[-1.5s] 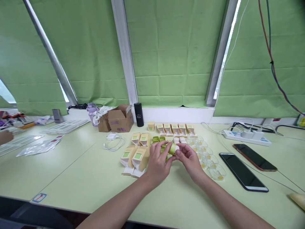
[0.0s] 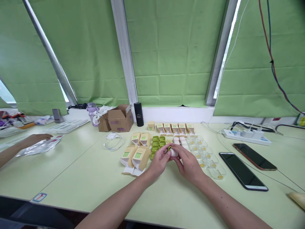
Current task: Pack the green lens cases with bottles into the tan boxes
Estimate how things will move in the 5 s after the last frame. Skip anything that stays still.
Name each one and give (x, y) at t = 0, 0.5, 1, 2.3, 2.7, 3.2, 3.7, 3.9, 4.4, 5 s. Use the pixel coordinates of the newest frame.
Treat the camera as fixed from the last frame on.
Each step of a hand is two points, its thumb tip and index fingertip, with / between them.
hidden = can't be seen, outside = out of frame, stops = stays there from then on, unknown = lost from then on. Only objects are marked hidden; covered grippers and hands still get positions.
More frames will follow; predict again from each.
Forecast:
left hand: (173, 151)/(174, 144) (173, 151)/(174, 142) (173, 152)/(174, 142) (176, 153)/(174, 142) (176, 153)/(175, 144) (175, 152)/(174, 143) (176, 157)/(172, 141) (171, 151)/(169, 140) (168, 152)/(170, 141) (170, 155)/(175, 145)
right hand: (175, 156)/(169, 147) (176, 154)/(170, 146) (175, 154)/(171, 145) (175, 156)/(169, 146) (175, 156)/(169, 148) (174, 156)/(169, 146) (176, 155)/(174, 144) (175, 152)/(177, 142) (178, 146)/(177, 143) (178, 144)/(175, 151)

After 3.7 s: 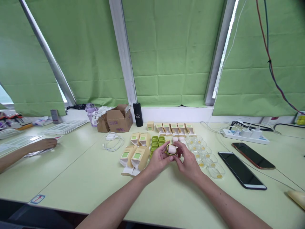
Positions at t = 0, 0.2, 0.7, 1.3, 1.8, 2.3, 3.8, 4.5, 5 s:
green case lid with white insert: (172, 149) (173, 147) (174, 147) (173, 151) (166, 146) (163, 142) (157, 139) (160, 140) (162, 141)
clear plastic case with yellow sticker: (217, 171) (217, 171) (217, 171) (217, 171) (217, 171) (215, 170) (172, 144) (172, 147) (169, 149)
left hand: (176, 157)/(172, 141) (170, 151)/(168, 140) (167, 152)/(170, 141) (169, 155)/(174, 145) (168, 149)/(166, 142) (162, 142)/(164, 147) (156, 139)/(158, 144) (159, 140)/(159, 146) (161, 141)/(161, 145)
right hand: (175, 155)/(173, 144) (175, 152)/(177, 142) (177, 146)/(176, 143) (178, 144)/(175, 151) (179, 149)/(181, 157) (222, 176)/(219, 168) (175, 144)/(172, 140) (176, 147)/(175, 142) (169, 150)/(173, 144)

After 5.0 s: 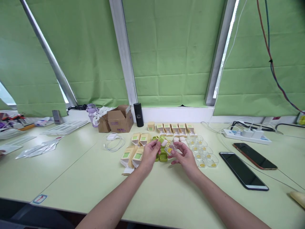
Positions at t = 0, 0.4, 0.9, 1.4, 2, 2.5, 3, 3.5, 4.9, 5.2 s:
green case lid with white insert: (163, 141) (164, 143) (165, 144) (167, 144) (167, 144) (168, 146) (169, 146) (171, 146) stops
left hand: (161, 141)/(162, 145) (163, 143)/(163, 142) (165, 144)/(165, 142) (168, 146)/(168, 143) (168, 147)/(168, 146) (168, 147)/(168, 143) (168, 147)/(168, 142) (171, 154)/(168, 142) (169, 150)/(167, 142) (170, 150)/(167, 141)
right hand: (170, 150)/(173, 144) (171, 152)/(172, 144) (173, 155)/(172, 144) (172, 155)/(173, 146) (171, 155)/(172, 146) (169, 157)/(172, 144) (169, 156)/(173, 145) (172, 151)/(174, 143) (179, 146)/(177, 140) (176, 150)/(179, 139)

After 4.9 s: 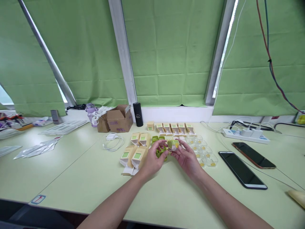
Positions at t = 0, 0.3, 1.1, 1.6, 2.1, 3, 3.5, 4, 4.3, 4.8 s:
green case lid with white insert: (172, 144) (171, 145) (170, 152) (175, 163) stops
clear plastic case with yellow sticker: (174, 146) (173, 148) (170, 156) (175, 168) stops
tan box with green label: (159, 128) (159, 128) (159, 128) (159, 128) (159, 128) (159, 128) (159, 128) (159, 126) (159, 126) (168, 132)
left hand: (168, 150)/(166, 142) (169, 150)/(166, 140) (173, 162)/(173, 149) (177, 174)/(179, 161) (177, 174)/(178, 163) (161, 139)/(163, 134) (161, 134)/(160, 131) (162, 132)/(159, 129) (159, 129)/(157, 130) (162, 145)/(163, 140)

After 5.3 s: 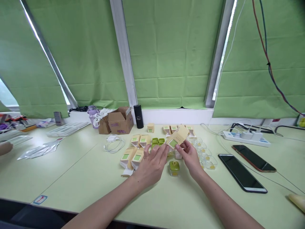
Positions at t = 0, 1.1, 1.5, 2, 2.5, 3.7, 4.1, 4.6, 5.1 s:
tan box with green label: (178, 137) (167, 153) (166, 152) (162, 143) (164, 141) (169, 146) stops
left hand: (162, 160)/(172, 147) (165, 156)/(163, 146) (164, 156)/(162, 144) (163, 150)/(158, 137) (160, 144)/(155, 134) (167, 154)/(167, 143) (167, 151)/(166, 144) stops
right hand: (175, 144)/(176, 140) (180, 156)/(169, 149) (177, 155)/(173, 142) (178, 151)/(179, 139) (176, 154)/(172, 142) (177, 153)/(174, 144) (175, 154)/(173, 144) (175, 155)/(173, 144) (174, 152)/(173, 144)

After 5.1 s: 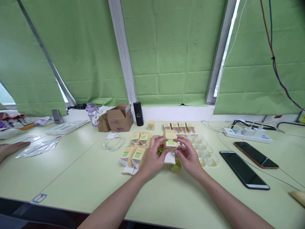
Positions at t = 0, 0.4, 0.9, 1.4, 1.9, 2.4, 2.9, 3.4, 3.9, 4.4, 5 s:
tan box with green label: (171, 144) (171, 144) (174, 143) (172, 143) (169, 142) (169, 141) (169, 141) (169, 141) (170, 141) (168, 139) (162, 138)
left hand: (169, 148)/(168, 141) (169, 149)/(169, 141) (176, 163)/(170, 137) (171, 153)/(168, 139) (169, 150)/(165, 139) (168, 149)/(164, 140) (169, 148)/(165, 140) (169, 147)/(165, 140) (169, 147)/(165, 141) (169, 148)/(166, 139) (166, 144)/(161, 137)

